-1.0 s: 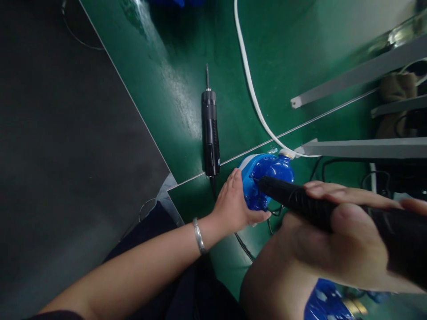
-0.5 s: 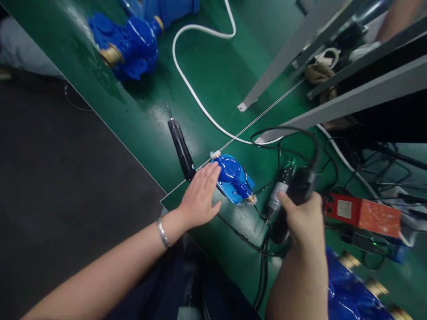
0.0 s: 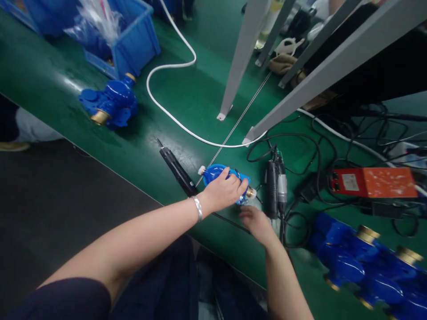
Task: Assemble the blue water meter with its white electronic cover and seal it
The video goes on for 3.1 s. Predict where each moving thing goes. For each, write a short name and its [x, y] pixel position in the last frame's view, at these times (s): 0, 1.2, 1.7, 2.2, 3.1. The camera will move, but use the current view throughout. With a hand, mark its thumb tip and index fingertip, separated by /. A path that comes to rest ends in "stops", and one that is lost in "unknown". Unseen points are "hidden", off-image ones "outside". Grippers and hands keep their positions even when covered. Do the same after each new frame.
left hand: [239, 192]/[246, 181] [226, 176]/[216, 163] [224, 176]/[216, 162] [226, 174]/[216, 162] [229, 185]/[223, 158]
right hand: [243, 211]/[243, 203] [222, 180]/[232, 168] [222, 181]/[232, 168] [226, 178]/[230, 169] [226, 191]/[235, 174]

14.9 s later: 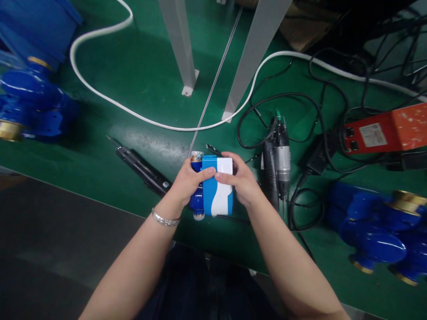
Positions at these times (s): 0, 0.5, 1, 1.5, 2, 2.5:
left hand: [215, 170]/[204, 159] [212, 171]/[203, 159] [209, 169]/[200, 161] [206, 184]/[195, 171] [206, 195]/[200, 179] [204, 195]/[200, 179]

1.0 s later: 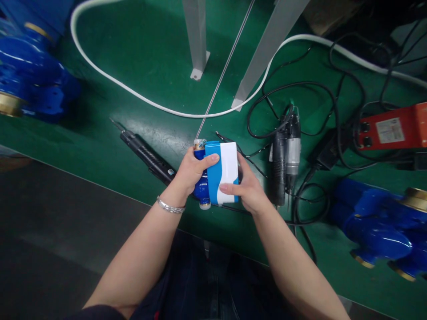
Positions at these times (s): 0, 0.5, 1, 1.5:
left hand: [219, 156]/[208, 148] [215, 171]/[202, 159] [215, 183]/[207, 167] [213, 182]/[207, 168]

